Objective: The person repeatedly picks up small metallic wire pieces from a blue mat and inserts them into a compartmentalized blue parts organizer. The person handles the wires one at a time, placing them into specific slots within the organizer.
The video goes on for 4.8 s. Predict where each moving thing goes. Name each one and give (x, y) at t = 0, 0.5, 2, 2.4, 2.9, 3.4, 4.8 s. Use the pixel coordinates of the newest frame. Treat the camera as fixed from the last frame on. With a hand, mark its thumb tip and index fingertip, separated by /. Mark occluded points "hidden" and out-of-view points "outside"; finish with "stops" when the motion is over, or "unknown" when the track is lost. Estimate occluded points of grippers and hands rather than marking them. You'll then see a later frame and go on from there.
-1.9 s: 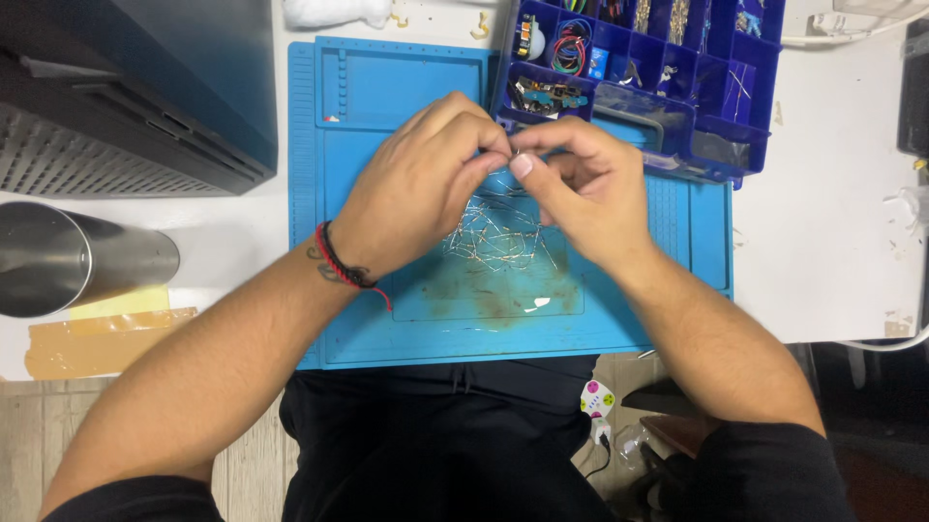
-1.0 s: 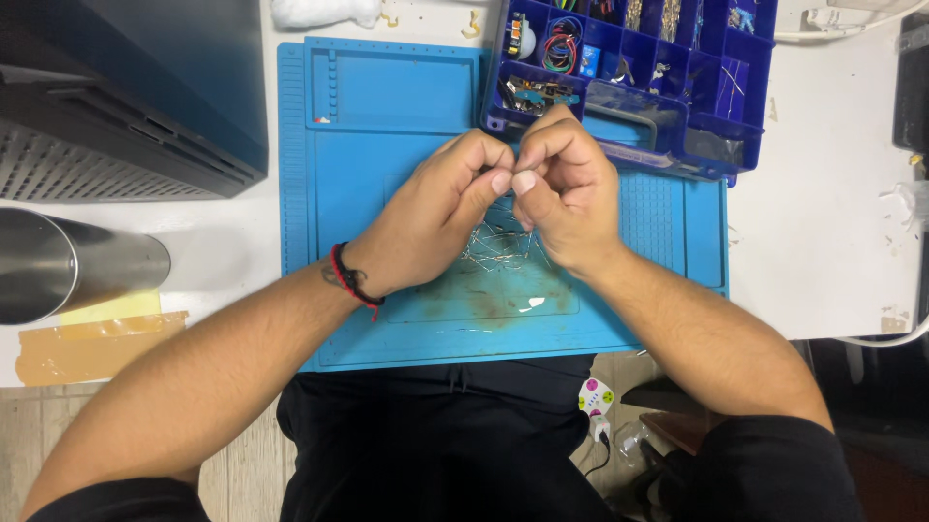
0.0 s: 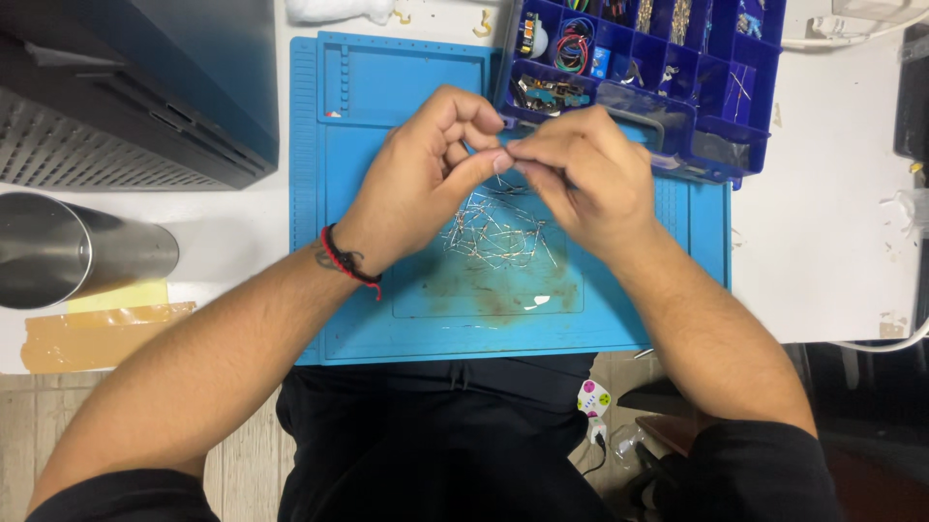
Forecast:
left hand: (506, 160)/(497, 131) (522, 168)/(510, 156) (490, 116)/(493, 94) (486, 120)/(494, 97) (483, 117)/(490, 102) (482, 122)/(488, 106) (487, 194)/(481, 174)
right hand: (516, 154)/(514, 147) (526, 152)/(531, 152) (672, 35)/(678, 13) (614, 78)/(619, 92) (468, 323)/(488, 313) (610, 142)/(612, 128) (518, 179)/(535, 180)

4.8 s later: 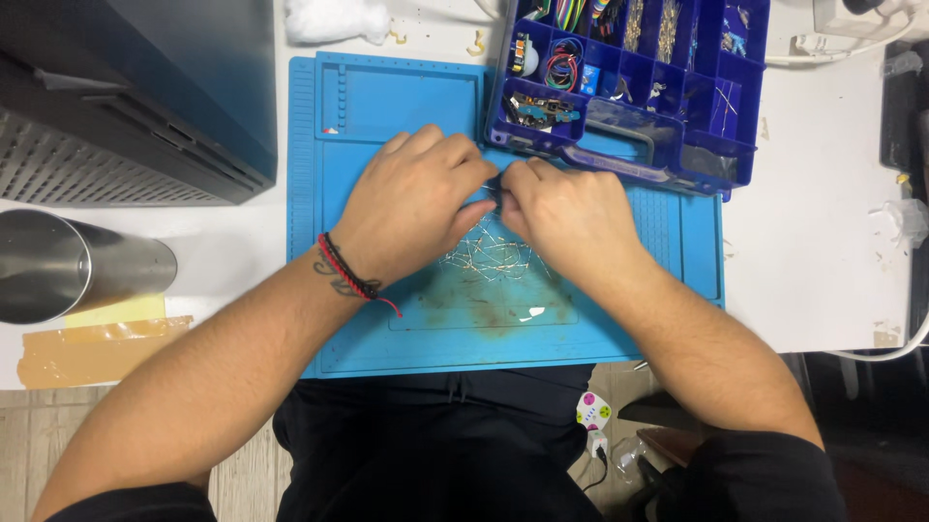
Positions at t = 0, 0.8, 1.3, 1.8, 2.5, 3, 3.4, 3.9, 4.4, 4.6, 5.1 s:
thin metal wire piece: (492, 188) (503, 166) (506, 165) (522, 159) hidden hidden hidden hidden hidden hidden hidden
left hand: (481, 206)/(474, 187) (493, 169)/(499, 161) (492, 164)/(497, 161) (495, 164)/(497, 155) (467, 164)/(474, 153) (446, 187)/(450, 193) (452, 185)/(442, 193) (486, 187)/(475, 179) (489, 169)/(477, 167) (486, 169)/(477, 169) (489, 179)/(490, 159)
right hand: (511, 192)/(527, 193) (510, 165)/(511, 166) (513, 159)/(517, 154) (569, 137)/(547, 154) (644, 26)/(670, 16) (509, 192)/(509, 195) (496, 191)/(507, 199) (502, 180)/(508, 179) (503, 174)/(506, 152) (500, 174)/(509, 169) (509, 167)/(510, 155)

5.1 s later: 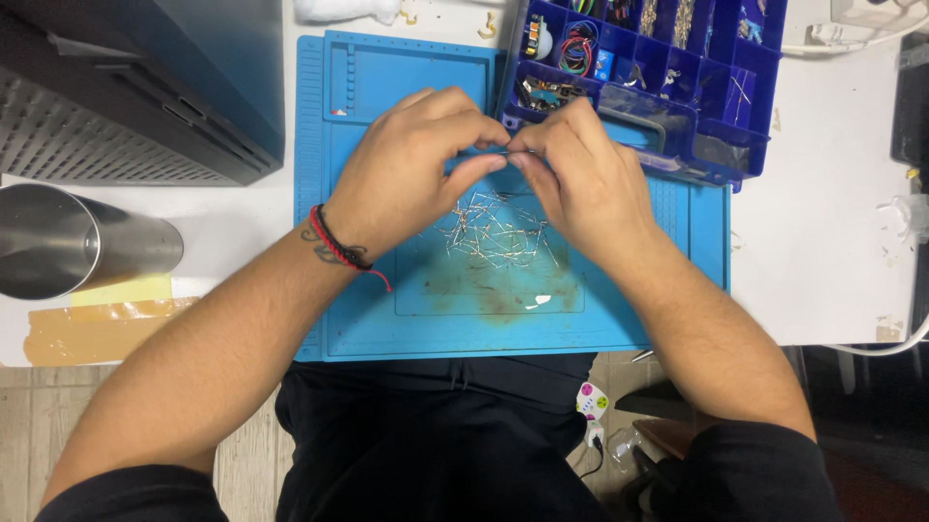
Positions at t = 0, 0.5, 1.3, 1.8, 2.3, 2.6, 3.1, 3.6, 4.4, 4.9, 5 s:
thin metal wire piece: (507, 152) (512, 176) (489, 132) (512, 138) (514, 152) (515, 144) (515, 151) (491, 96) (490, 88) (515, 140) (513, 140)
left hand: (500, 165)/(503, 145) (509, 180)/(507, 174) (483, 137)/(483, 137) (499, 145)/(504, 136) (497, 150)/(497, 148) (500, 149)/(496, 149) (508, 156)/(506, 152) (469, 116)/(470, 116) (476, 108)/(486, 100) (502, 149)/(506, 144) (501, 149)/(504, 142)
right hand: (521, 154)/(522, 141) (522, 160)/(519, 168) (508, 197)/(523, 199) (527, 162)/(529, 151) (538, 156)/(540, 147) (536, 146)/(540, 142) (527, 148)/(530, 148) (507, 156)/(513, 156) (490, 183)/(485, 177) (531, 146)/(543, 139) (511, 159)/(537, 136)

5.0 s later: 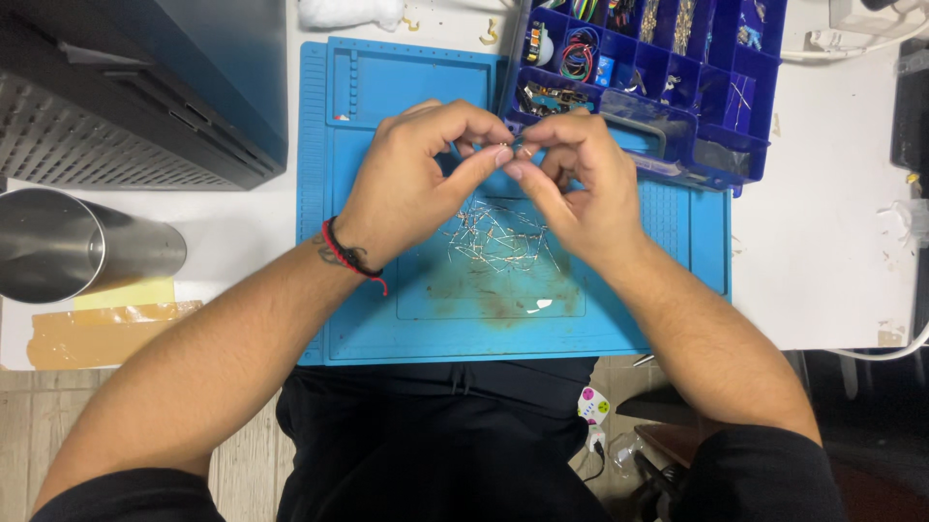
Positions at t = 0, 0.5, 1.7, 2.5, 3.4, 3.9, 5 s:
thin metal wire piece: (515, 146) (511, 141) (518, 153) (520, 151) (601, 90) hidden hidden
left hand: (503, 155)/(506, 148) (500, 149)/(499, 138) (506, 155)/(513, 146) (496, 148)/(509, 141) (510, 158)/(509, 125) (467, 116)/(475, 71) (443, 106)/(440, 106)
right hand: (513, 165)/(538, 142) (530, 142)/(531, 136) (521, 142)/(525, 144) (523, 146)/(532, 142) (623, 76)/(627, 86) outside (473, 191)/(471, 181)

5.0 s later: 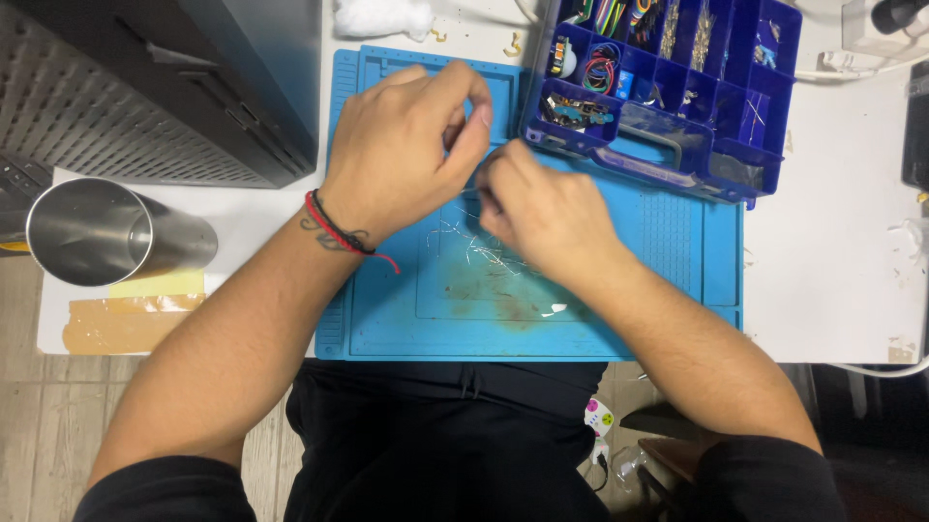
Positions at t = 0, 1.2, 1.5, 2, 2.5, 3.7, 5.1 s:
thin metal wire piece: hidden (509, 174) (517, 177) (535, 150) (541, 151) (541, 180) (541, 156)
left hand: (474, 113)/(471, 113) (504, 112)/(499, 115) (508, 123)/(523, 116) (522, 153)/(509, 129) (535, 158)/(539, 147) (537, 199)/(539, 186) (539, 164)/(530, 157)
right hand: (495, 196)/(494, 186) (508, 184)/(514, 180) (509, 183)/(520, 179) (532, 155)/(544, 149) (551, 152)/(553, 151) (553, 174)/(551, 170) (558, 149)/(556, 151)

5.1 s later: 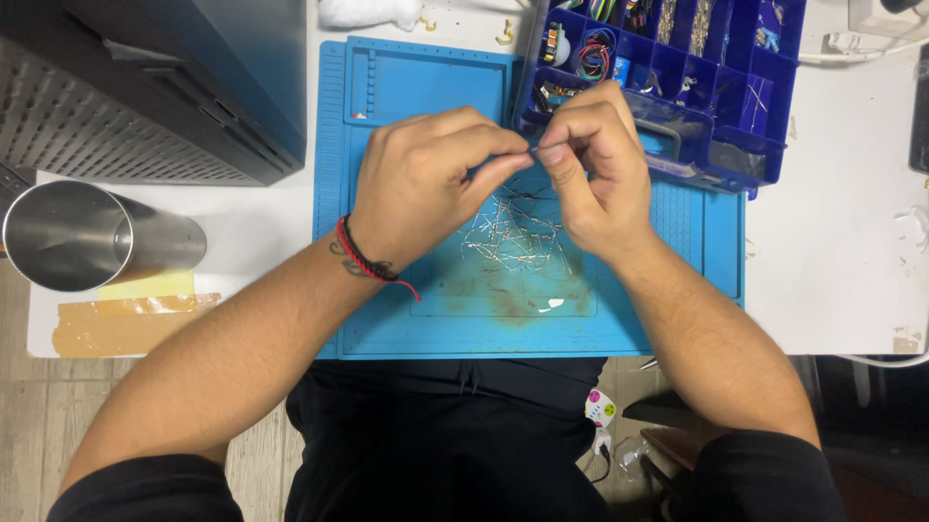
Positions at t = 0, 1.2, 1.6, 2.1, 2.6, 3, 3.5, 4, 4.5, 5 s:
left hand: (531, 158)/(521, 151) (516, 142)/(516, 148) (520, 147)/(522, 148) (505, 146)/(508, 128) (505, 197)/(498, 184) (504, 193)/(495, 196) (526, 183)/(525, 181) (535, 179)/(534, 183) (525, 179)/(531, 182) (533, 178)/(532, 186)
right hand: (549, 143)/(548, 144) (512, 157)/(537, 123) (539, 141)/(540, 137) outside/(737, 20) (563, 184)/(562, 169) (537, 205)/(536, 200) (538, 190)/(543, 185) (543, 171)/(551, 161) (544, 177)/(549, 174) (549, 179)/(553, 164)

